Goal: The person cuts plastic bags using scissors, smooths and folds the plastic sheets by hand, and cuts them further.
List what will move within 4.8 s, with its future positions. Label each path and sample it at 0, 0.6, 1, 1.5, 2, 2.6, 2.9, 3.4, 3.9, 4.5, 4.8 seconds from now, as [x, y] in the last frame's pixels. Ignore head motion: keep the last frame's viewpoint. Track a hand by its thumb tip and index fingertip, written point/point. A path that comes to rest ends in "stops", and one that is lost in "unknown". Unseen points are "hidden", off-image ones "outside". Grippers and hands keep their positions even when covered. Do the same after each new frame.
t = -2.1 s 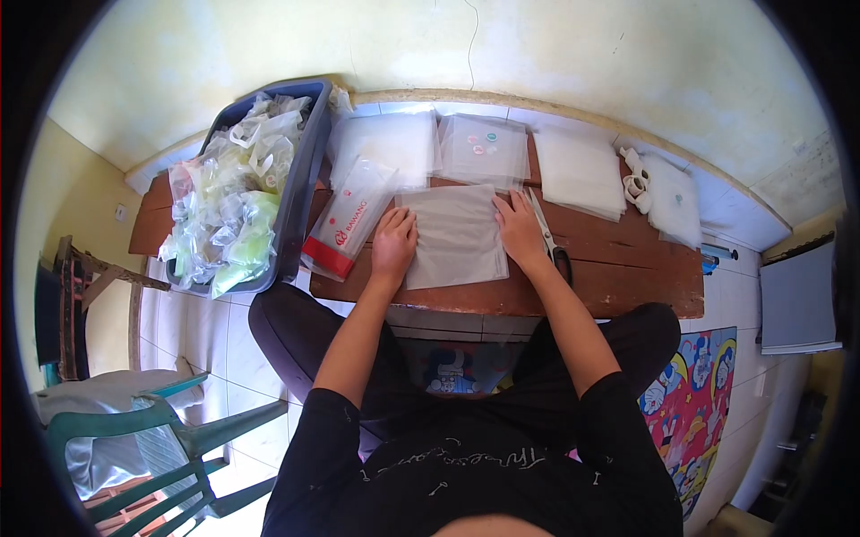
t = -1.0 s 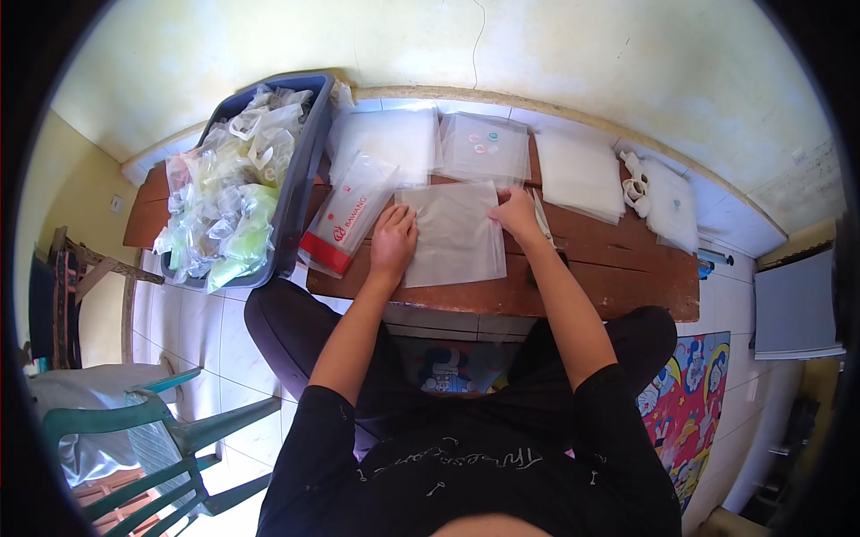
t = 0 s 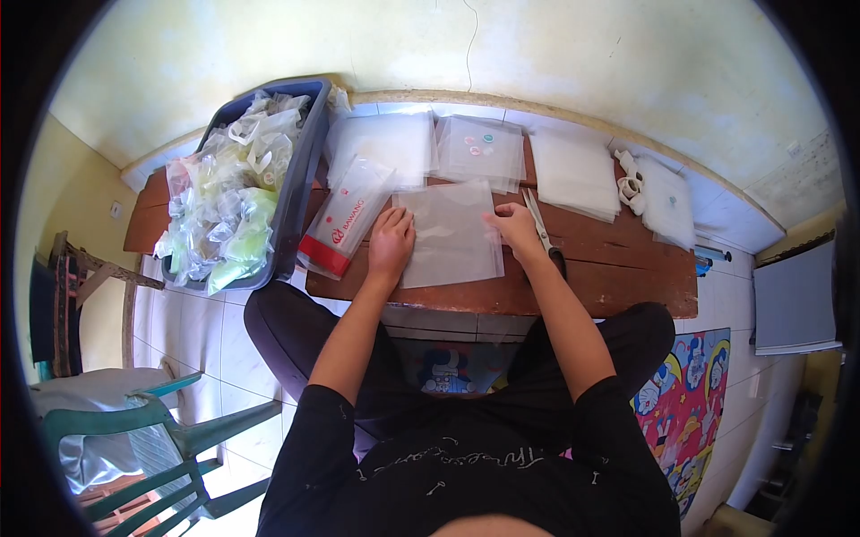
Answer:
clear plastic sheet: [447, 234] [447, 233] [447, 235] [446, 235] [445, 235] [444, 211] [433, 197] [441, 201] stops
right hand: [487, 222]/[495, 211] [487, 210]/[488, 210] [446, 224]/[453, 197] [459, 224]/[470, 198] [489, 209]/[495, 203] [471, 189]/[473, 183] [468, 161]/[470, 162] [465, 176]/[471, 177] [460, 172]/[469, 155] [453, 199]/[456, 177] [453, 199]/[455, 177]

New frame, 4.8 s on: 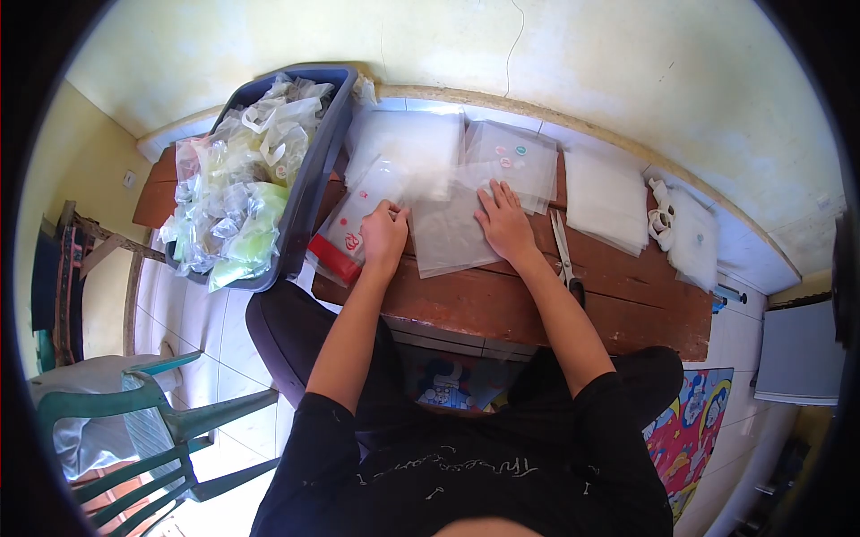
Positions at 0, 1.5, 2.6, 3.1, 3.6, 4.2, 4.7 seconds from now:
left hand: [405, 213]/[398, 214] [413, 209]/[409, 204] [414, 215]/[404, 202] [408, 207]/[402, 192] [447, 226]/[441, 203] [469, 198]/[465, 178] [475, 199]/[471, 181]

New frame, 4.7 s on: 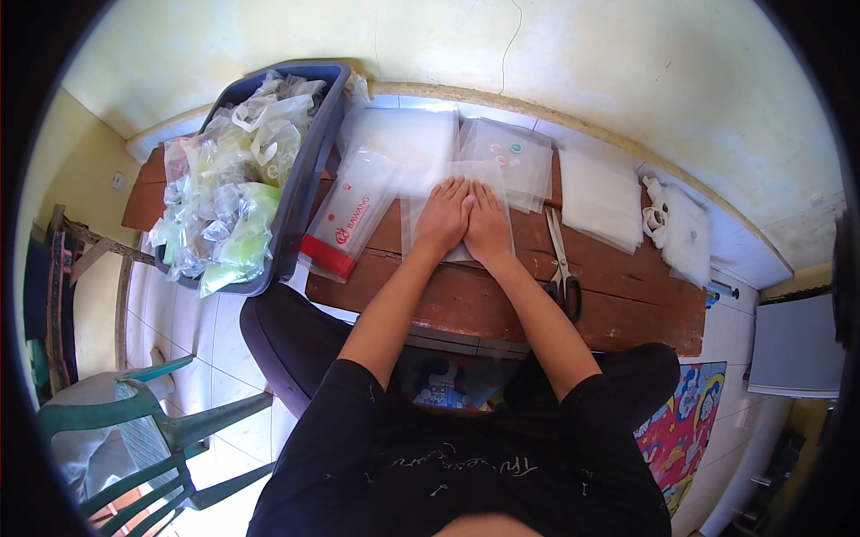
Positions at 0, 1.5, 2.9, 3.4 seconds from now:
right hand: [465, 208]/[470, 185] [466, 188]/[482, 167] [551, 297]/[561, 269] [541, 291]/[562, 255]

